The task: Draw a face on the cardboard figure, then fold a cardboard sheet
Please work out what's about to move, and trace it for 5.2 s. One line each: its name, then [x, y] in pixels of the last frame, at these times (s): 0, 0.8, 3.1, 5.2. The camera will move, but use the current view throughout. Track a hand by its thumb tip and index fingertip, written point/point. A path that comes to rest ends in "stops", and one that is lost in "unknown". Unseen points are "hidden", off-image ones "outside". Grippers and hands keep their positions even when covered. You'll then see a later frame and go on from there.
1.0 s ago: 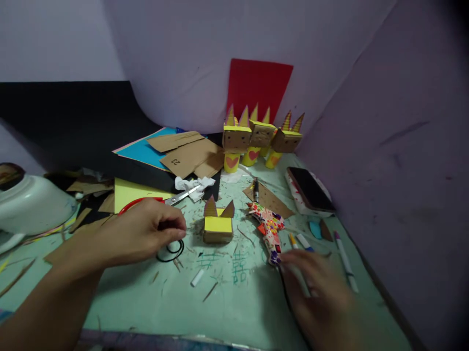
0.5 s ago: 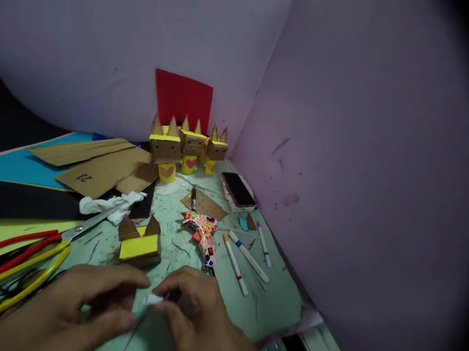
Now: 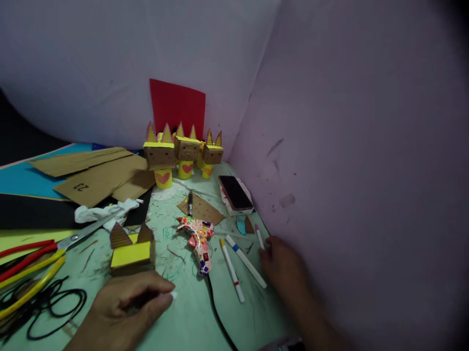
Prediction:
white marker with purple band: [261, 241] [194, 299] [190, 339] hidden
small white marker cap: [173, 294] [163, 290] [169, 337] hidden
left hand: [175, 292]/[170, 299] [171, 277]/[170, 283] [170, 341]/[176, 347] outside
right hand: [269, 248]/[265, 244] [221, 304]/[213, 315] [216, 333]/[207, 344] unknown

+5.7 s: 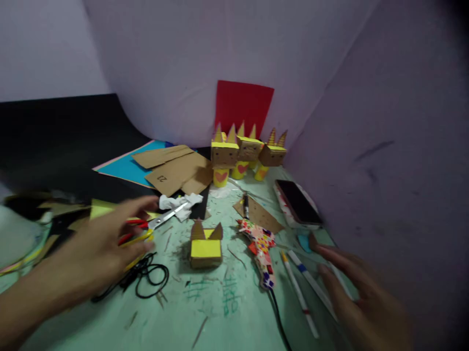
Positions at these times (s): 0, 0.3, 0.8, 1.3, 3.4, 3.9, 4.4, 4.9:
cardboard head with pointed ears and yellow top: [206, 250] [208, 251] [211, 233] [206, 228] [219, 241] [220, 241] [201, 218] [203, 225]
white marker with purple band: [339, 277] [344, 283] [356, 294] stops
white marker with blue band: [312, 283] [312, 283] [312, 283] [312, 283] [330, 298] [245, 230] [372, 235] [268, 261]
small white marker cap: hidden hidden hidden hidden [191, 281] [175, 300] stops
left hand: [150, 230]/[151, 197] [203, 265]/[200, 229] [211, 238]/[206, 223] [207, 236]/[200, 222] [186, 279]/[179, 293] [216, 258]/[213, 221] [198, 223]/[197, 211] [201, 228]/[199, 210]
right hand: [324, 266]/[318, 251] [343, 270]/[332, 262] [354, 290]/[336, 283] [287, 205]/[279, 205] [324, 318]/[324, 328] [222, 252]/[227, 225] [385, 241]/[353, 229] [264, 270]/[265, 276]

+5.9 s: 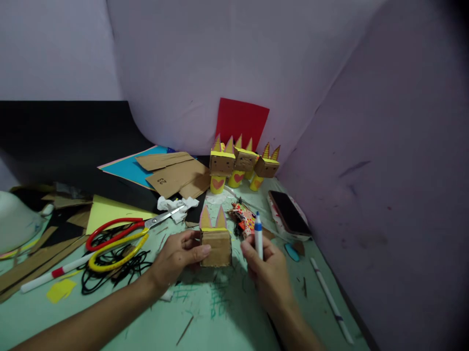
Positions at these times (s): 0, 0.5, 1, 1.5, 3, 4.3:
white marker with blue band: [259, 240] [244, 236] [255, 238] [292, 234] [276, 241] [286, 248]
left hand: [212, 246]/[212, 237] [215, 247]/[220, 234] [214, 248]/[216, 229] [213, 245]/[212, 226] [215, 244]/[212, 226] [222, 244]/[219, 226]
right hand: [240, 240]/[244, 246] [233, 239]/[235, 252] [253, 226]/[243, 224] [271, 239]/[279, 218] [252, 245]/[261, 224] [262, 238]/[259, 231]

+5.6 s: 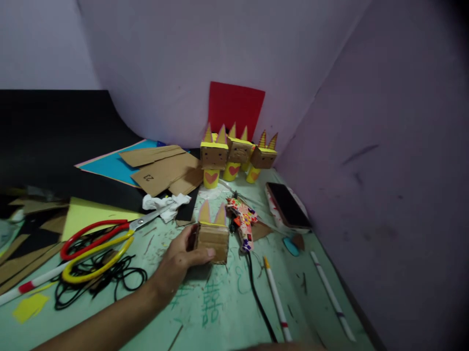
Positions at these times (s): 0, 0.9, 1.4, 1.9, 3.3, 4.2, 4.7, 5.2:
cardboard head with pointed ears and yellow top: [213, 240] [211, 239] [211, 241] [211, 240] [211, 239] [223, 263] [225, 263] [199, 233]
white marker with blue band: hidden [287, 256] [293, 255] [280, 260] [278, 266] [295, 245] [292, 244] [281, 245]
left hand: [215, 248]/[210, 223] [215, 247]/[212, 224] [213, 252]/[212, 226] [214, 251]/[210, 226] [215, 253]/[210, 223] [204, 273]/[212, 248] [202, 272]/[209, 244] [191, 245]/[191, 216]

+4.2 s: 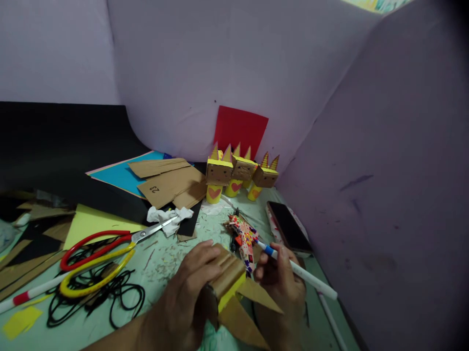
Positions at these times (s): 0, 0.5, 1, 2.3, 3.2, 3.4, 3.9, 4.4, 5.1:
cardboard head with pointed ears and yellow top: [227, 285] [230, 286] [203, 250] [218, 265] stops
white marker with blue band: [299, 270] [296, 269] [285, 269] [292, 290] [297, 282] [290, 280] [281, 282] [280, 284] [278, 280]
left hand: [207, 295]/[219, 268] [205, 293]/[216, 264] [193, 262]/[196, 232] [224, 275]/[216, 253] stops
right hand: [281, 247]/[270, 247] [278, 245]/[267, 247] [264, 244]/[259, 242] [259, 257]/[251, 258] [260, 261]/[254, 252] [255, 261]/[247, 266] [245, 263]/[239, 270] stops

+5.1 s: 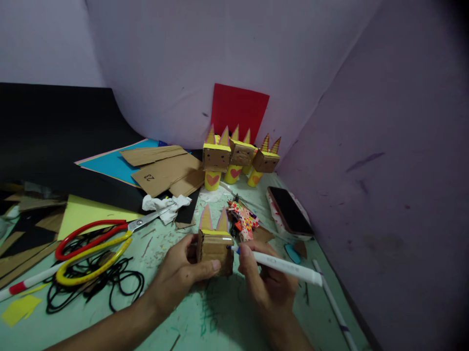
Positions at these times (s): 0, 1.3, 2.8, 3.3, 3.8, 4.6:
white marker with blue band: [278, 264] [313, 281] [257, 278] [258, 276] stops
right hand: [242, 250]/[238, 254] [265, 253]/[261, 246] [229, 262]/[219, 255] unknown

